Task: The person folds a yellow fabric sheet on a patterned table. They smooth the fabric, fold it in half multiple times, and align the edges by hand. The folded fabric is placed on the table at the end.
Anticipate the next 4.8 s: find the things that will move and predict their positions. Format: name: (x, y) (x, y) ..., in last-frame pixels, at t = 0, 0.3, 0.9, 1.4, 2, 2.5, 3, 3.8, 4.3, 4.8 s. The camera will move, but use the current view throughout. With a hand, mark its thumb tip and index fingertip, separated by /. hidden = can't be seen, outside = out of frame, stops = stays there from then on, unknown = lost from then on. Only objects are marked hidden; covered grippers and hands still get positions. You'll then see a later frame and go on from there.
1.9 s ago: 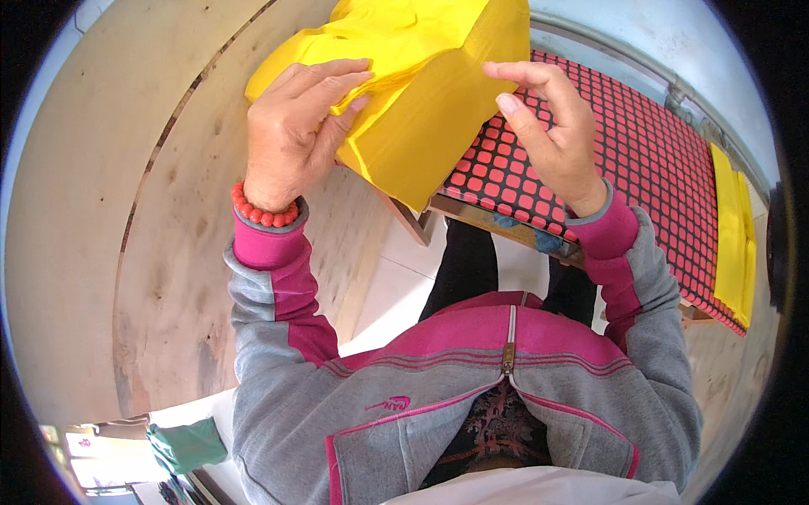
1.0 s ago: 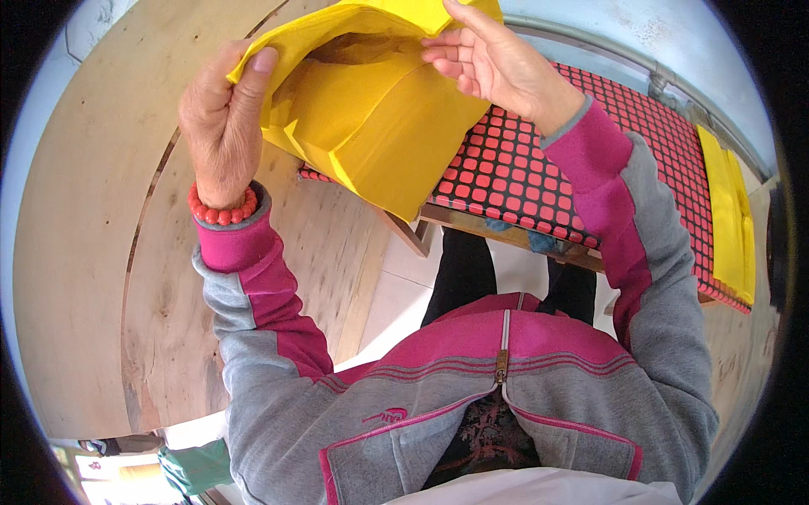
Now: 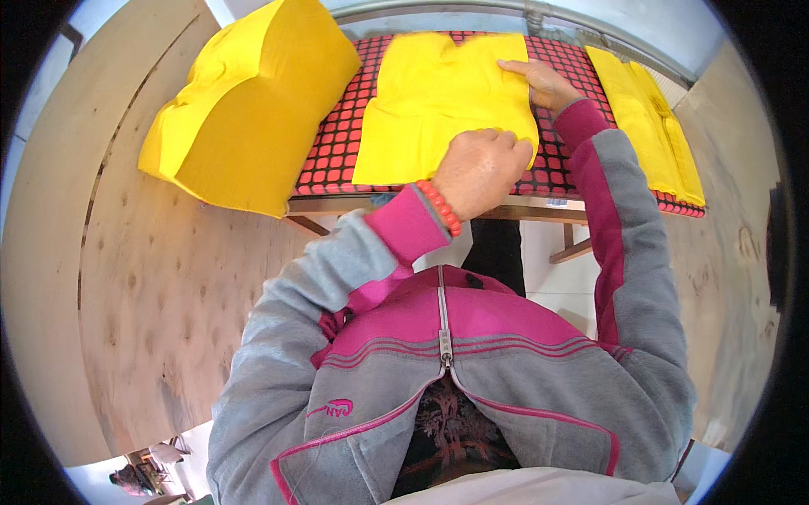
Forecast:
yellow fabric sheet: (445, 107) (458, 111) (465, 121) stops
left hand: (513, 168)/(516, 158) (536, 180)/(532, 174) (471, 115)/(457, 78) (475, 123)/(454, 77) (477, 123)/(456, 78) (478, 123)/(458, 76) (476, 120)/(457, 76) (474, 117)/(457, 76) (479, 118)/(459, 76) (462, 185)/(459, 126)
right hand: (495, 60)/(485, 61) (496, 67)/(489, 71) (499, 71)/(497, 73) (496, 48)/(505, 49) (489, 35)/(493, 41) (501, 57)/(509, 61) (503, 74)/(509, 55) (493, 249)/(475, 204) (441, 67)/(430, 63) (435, 82)/(429, 57)

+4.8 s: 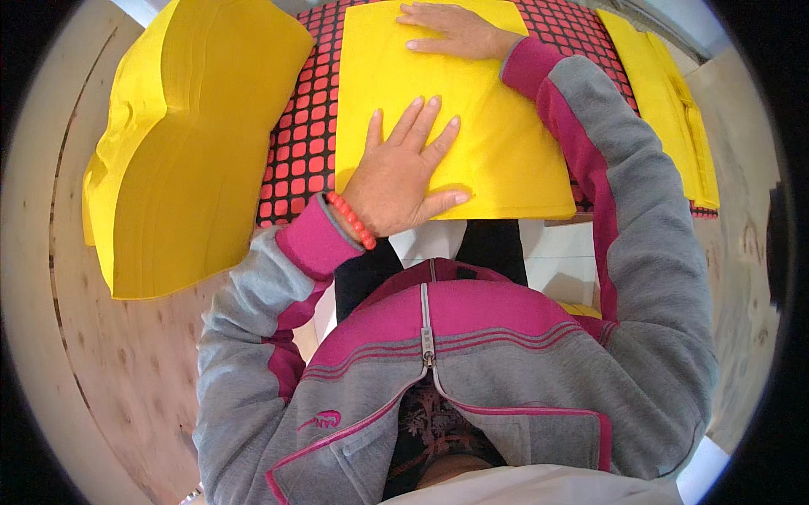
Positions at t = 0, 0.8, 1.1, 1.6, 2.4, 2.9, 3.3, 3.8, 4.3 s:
yellow fabric sheet: (449, 107) (449, 107) (449, 107) (449, 107) (460, 103) (459, 109) (468, 106) (462, 102) (453, 98)
left hand: (459, 197)/(452, 119) (450, 115)/(442, 63) unknown
right hand: (412, 52)/(402, 20) (418, 40)/(401, 14) (454, 76)/(439, 42) (524, 196)/(524, 157) (519, 54)/(530, 61) (545, 78)/(555, 91) (533, 87)/(524, 102) (508, 64)/(522, 45) (492, 36)/(499, 39)

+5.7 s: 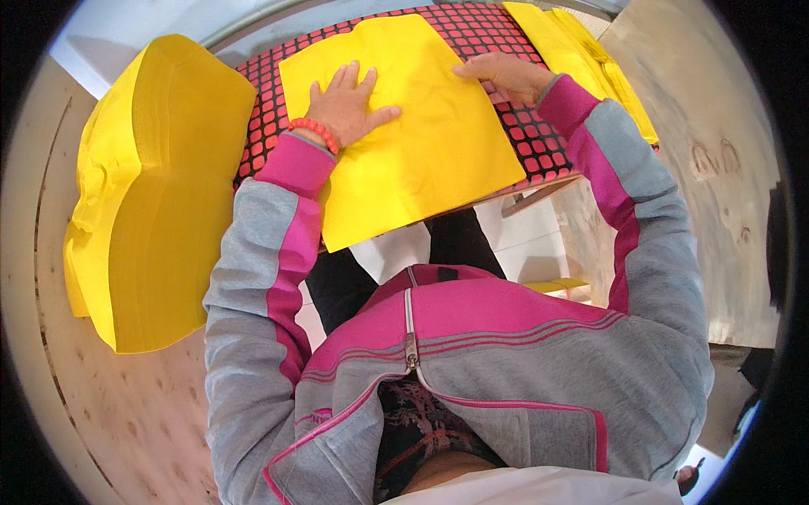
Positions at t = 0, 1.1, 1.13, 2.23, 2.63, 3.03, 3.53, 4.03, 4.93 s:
yellow fabric sheet: (398, 126) (406, 132) (406, 131) (411, 131) (411, 128) (414, 131) (410, 136) (415, 124) (414, 128)
left hand: (394, 113)/(368, 69) (401, 141)/(382, 80) (402, 141)/(382, 80) (403, 134)/(383, 74) (404, 134)/(385, 79) (406, 139)/(397, 84) (409, 143)/(404, 89) (407, 141)/(400, 89) (402, 137)/(392, 83)
right hand: (452, 70)/(449, 78) (465, 98)/(468, 92) (461, 86)/(463, 90) (417, 51)/(417, 42) (444, 53)/(452, 60) (451, 60)/(457, 64) (472, 94)/(465, 87) (431, 45)/(444, 51) (465, 86)/(460, 68)

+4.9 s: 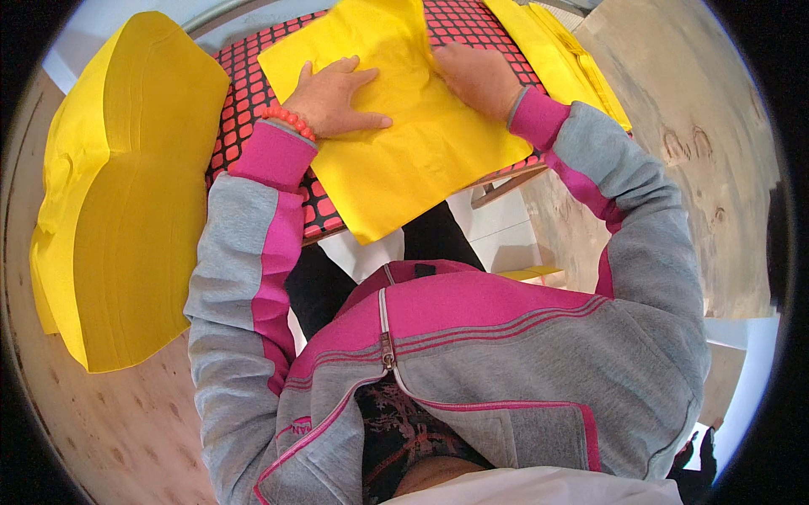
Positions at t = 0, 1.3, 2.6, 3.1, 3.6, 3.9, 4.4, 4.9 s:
yellow fabric sheet: (392, 116) (396, 119) (402, 125) (411, 107) (397, 106) (404, 113) (395, 110) (389, 114)
left hand: (381, 125)/(371, 71) (377, 123)/(359, 69) (477, 153)/(476, 117) (440, 141)/(437, 120) (403, 141)/(401, 136) (395, 154)/(392, 156) (370, 175)/(371, 168) (277, 217)/(287, 192)
right hand: (445, 74)/(440, 57) (421, 42)/(422, 45) (472, 102)/(461, 98) (481, 105)/(470, 95) (457, 104)/(446, 96) (462, 186)/(450, 177) (461, 155)/(450, 132) (507, 140)/(495, 122)

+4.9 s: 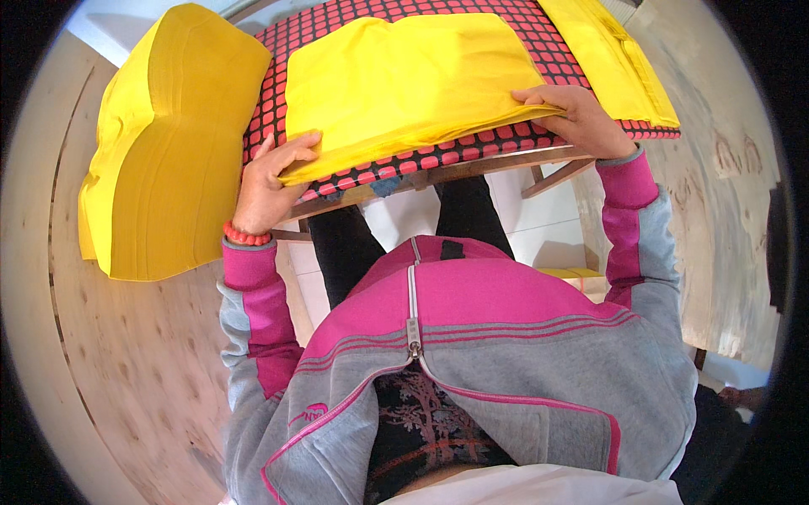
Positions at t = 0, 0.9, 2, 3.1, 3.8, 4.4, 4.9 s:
left hand: (305, 177)/(314, 154) (295, 109)/(305, 102) (296, 99)/(277, 75) (308, 117)/(277, 88) (312, 114)/(303, 81) (439, 152)/(425, 90) unknown
right hand: (536, 118)/(523, 99) (526, 69)/(524, 65) (520, 64)/(529, 46) (526, 66)/(535, 49) (522, 69)/(532, 52) (530, 68)/(539, 53) (529, 72)/(544, 49)

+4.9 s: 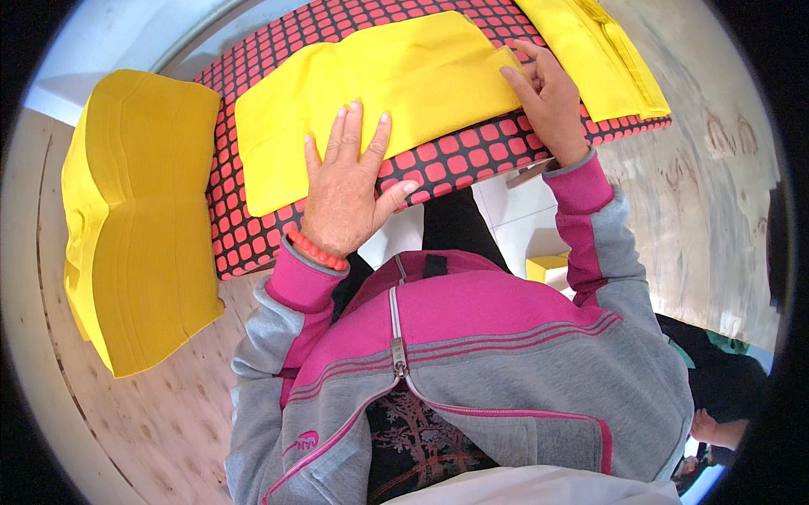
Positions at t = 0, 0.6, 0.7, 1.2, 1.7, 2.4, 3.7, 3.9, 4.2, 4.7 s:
right hand: (502, 77)/(517, 47) (497, 90)/(517, 40) (495, 89)/(514, 38) (501, 79)/(512, 36) (475, 98)/(489, 52) (457, 171)/(473, 107) (472, 129)/(474, 83) (479, 124)/(473, 84) (478, 124)/(473, 84) (392, 179)/(388, 132)

